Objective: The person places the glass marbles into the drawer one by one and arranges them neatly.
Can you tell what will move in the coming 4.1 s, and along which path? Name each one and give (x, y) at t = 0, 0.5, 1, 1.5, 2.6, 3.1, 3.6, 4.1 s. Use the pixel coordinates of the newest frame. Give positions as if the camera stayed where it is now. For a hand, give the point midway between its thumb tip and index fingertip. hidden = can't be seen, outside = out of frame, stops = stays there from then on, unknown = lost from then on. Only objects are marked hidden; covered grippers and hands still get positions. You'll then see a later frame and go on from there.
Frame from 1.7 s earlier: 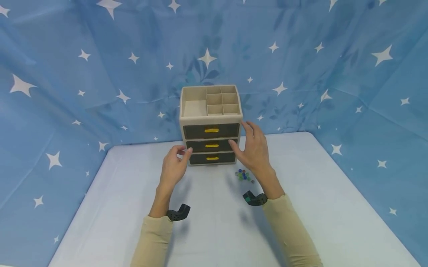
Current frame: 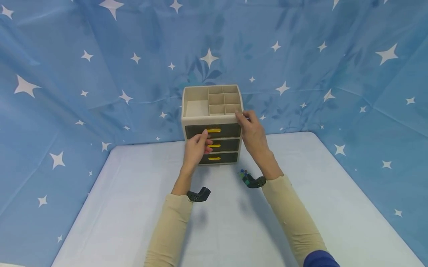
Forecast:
left hand: (212, 134) (214, 132) (216, 131) (216, 131) (217, 136) (217, 139) stops

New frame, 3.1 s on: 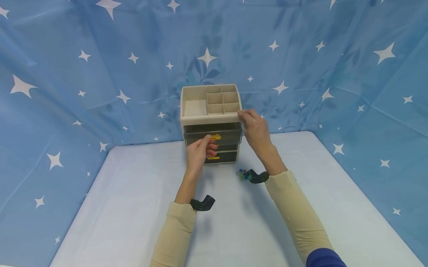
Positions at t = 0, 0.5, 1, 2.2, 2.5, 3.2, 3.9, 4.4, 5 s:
left hand: (215, 139) (216, 141) (216, 142) (192, 131) (182, 125) (187, 116) stops
right hand: (243, 113) (243, 114) (243, 113) (243, 114) (243, 114) (243, 114) (243, 113) (245, 114) (254, 126)

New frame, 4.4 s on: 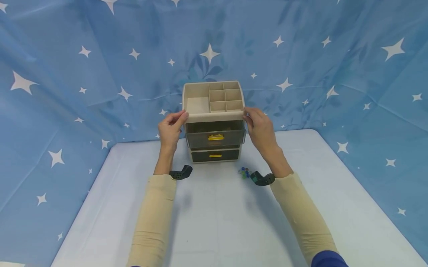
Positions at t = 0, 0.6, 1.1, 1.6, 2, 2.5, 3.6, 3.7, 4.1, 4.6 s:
blue glass marble: (243, 168) (243, 168) (243, 168) (243, 168) (243, 168) (243, 167) (243, 165) (242, 162) (244, 154) (248, 144)
right hand: (248, 112) (257, 124) (254, 137) (251, 151) (249, 159) (247, 166) (247, 164) (247, 163) (249, 155) (252, 144)

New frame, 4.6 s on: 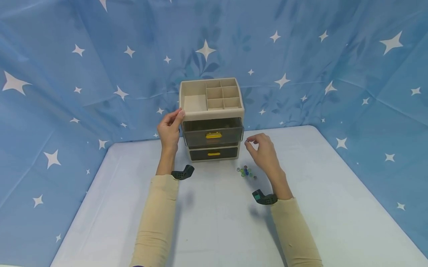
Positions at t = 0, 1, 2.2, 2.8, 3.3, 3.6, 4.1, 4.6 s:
blue glass marble: (245, 142) (239, 125) hidden hidden hidden hidden hidden hidden
right hand: (251, 142) (245, 125) (245, 125) (252, 134) (250, 142) (250, 146) (249, 154) (249, 159)

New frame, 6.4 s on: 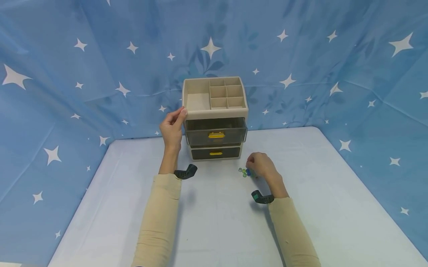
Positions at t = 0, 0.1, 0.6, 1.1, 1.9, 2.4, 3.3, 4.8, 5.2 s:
dark glass marble: (247, 165) (248, 163) (249, 155) (250, 144) (251, 135) (250, 130) (241, 125) hidden hidden
right hand: (252, 164) (252, 162) (253, 154) (255, 144) (257, 135) (257, 131) (246, 125) (250, 129) (253, 133)

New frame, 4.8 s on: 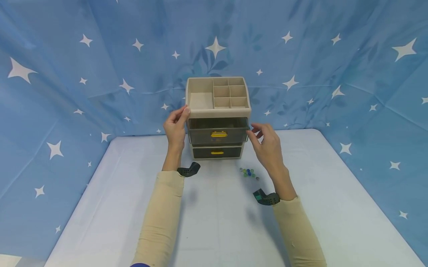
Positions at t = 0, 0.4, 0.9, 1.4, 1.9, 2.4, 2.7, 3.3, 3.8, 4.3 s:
right hand: (253, 129) (255, 133) (255, 137) (254, 141) (252, 148) (249, 153) (248, 156) (246, 164) (245, 167) (245, 169)

